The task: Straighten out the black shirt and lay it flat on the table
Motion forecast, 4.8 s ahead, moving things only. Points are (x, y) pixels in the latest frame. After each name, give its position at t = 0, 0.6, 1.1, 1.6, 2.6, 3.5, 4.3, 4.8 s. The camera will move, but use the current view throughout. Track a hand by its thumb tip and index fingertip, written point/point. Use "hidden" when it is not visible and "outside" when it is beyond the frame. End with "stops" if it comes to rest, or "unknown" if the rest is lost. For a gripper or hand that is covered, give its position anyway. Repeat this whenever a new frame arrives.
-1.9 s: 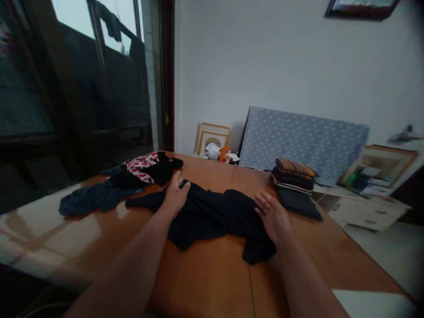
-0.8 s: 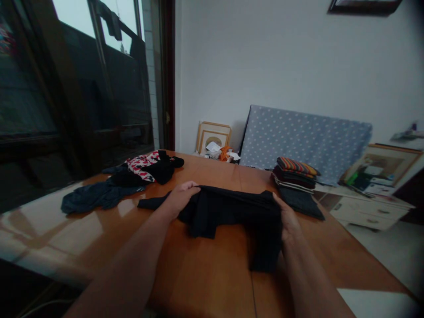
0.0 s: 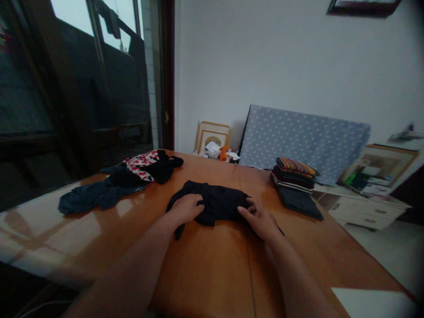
black shirt: (217, 203) (220, 210) (216, 208) (218, 213) (211, 215) (214, 224) (216, 227) (218, 220)
left hand: (207, 207)/(203, 205) (180, 174)/(181, 171) (190, 182)/(186, 172) unknown
right hand: (242, 210)/(246, 201) (271, 194)/(265, 195) (275, 195)/(270, 198) (252, 200)/(254, 199) (243, 203)/(243, 195) (239, 206)/(238, 210) (233, 209)/(229, 208) unknown

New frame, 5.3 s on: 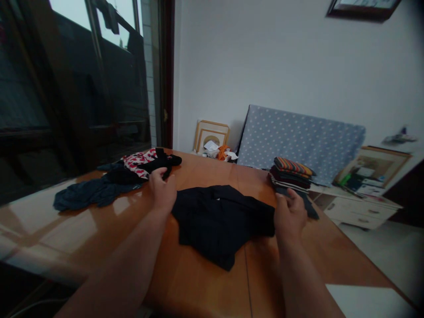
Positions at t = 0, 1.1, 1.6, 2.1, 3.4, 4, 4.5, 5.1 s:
black shirt: (219, 222) (217, 234) (212, 232) (215, 231) (219, 209) (227, 216) (225, 217) (217, 216)
left hand: (177, 177)/(172, 172) (209, 220)/(209, 216) (200, 184)/(202, 183) (178, 177)/(174, 174) (158, 175)/(154, 175) (221, 231)/(216, 222) (218, 224)/(220, 204) (191, 177)/(196, 179)

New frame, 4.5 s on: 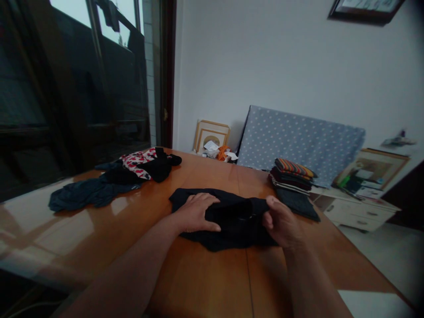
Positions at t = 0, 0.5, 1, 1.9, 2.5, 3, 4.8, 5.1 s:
black shirt: (227, 219) (218, 218) (219, 221) (216, 219) (221, 225) (211, 217) (221, 229) (220, 232)
left hand: (219, 226)/(221, 206) (192, 177)/(197, 180) (199, 181)/(195, 183) (203, 181)/(214, 183) (221, 204)/(219, 203) unknown
right hand: (266, 201)/(267, 211) (238, 208)/(237, 211) (255, 202)/(248, 199) (226, 217)/(227, 212) (255, 200)/(248, 200) (258, 200)/(257, 201) (269, 197)/(261, 200) (263, 198)/(261, 199)

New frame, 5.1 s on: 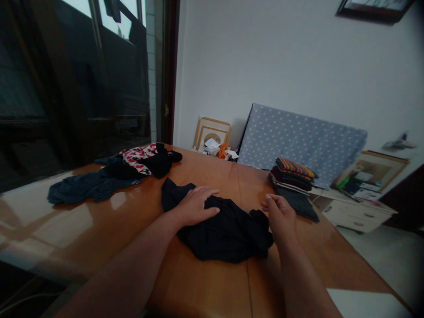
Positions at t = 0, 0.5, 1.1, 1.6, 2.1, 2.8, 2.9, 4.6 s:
left hand: (215, 209)/(218, 197) (212, 218)/(215, 222) (211, 213)/(211, 203) (206, 220)/(210, 202) (207, 200)/(209, 201) (216, 192)/(219, 187) (214, 188)/(219, 187) (203, 185)/(198, 178)
right hand: (265, 196)/(262, 198) (263, 202)/(263, 205) (282, 200)/(288, 195) (256, 200)/(253, 203) unknown

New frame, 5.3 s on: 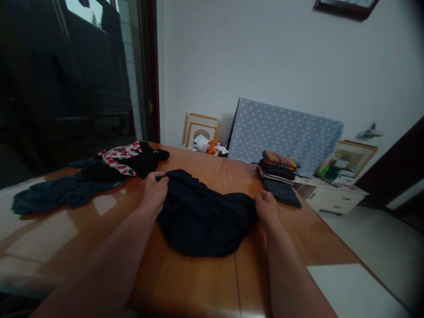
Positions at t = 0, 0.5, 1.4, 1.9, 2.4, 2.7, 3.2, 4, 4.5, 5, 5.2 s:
black shirt: (203, 218) (204, 223) (200, 224) (200, 223) (202, 229) stops
left hand: (171, 179)/(167, 174) (197, 189)/(197, 181) (208, 191)/(210, 188) (206, 191)/(204, 187) (209, 197)/(212, 186) (214, 197)/(214, 201) (210, 198)/(210, 191) (216, 206)/(217, 191) (218, 208)/(220, 190) stops

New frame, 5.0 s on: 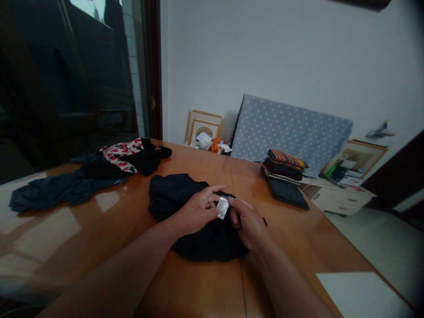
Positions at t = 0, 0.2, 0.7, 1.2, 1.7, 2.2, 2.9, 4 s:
black shirt: (205, 232) (206, 232) (206, 232) (205, 232) (205, 232) (205, 235) (208, 224) (216, 224)
left hand: (224, 212)/(227, 189) (224, 212)/(225, 187) (224, 214)/(225, 188) (223, 215)/(227, 189) (222, 214)/(224, 188) (224, 214)/(225, 189) (177, 173)/(174, 168) (211, 246)/(211, 234)
right hand: (231, 199)/(235, 214) (231, 199)/(234, 213) (231, 198)/(233, 212) (232, 198)/(233, 211) (236, 195)/(227, 206) (227, 202)/(229, 211) (258, 192)/(259, 194) (244, 195)/(242, 200)

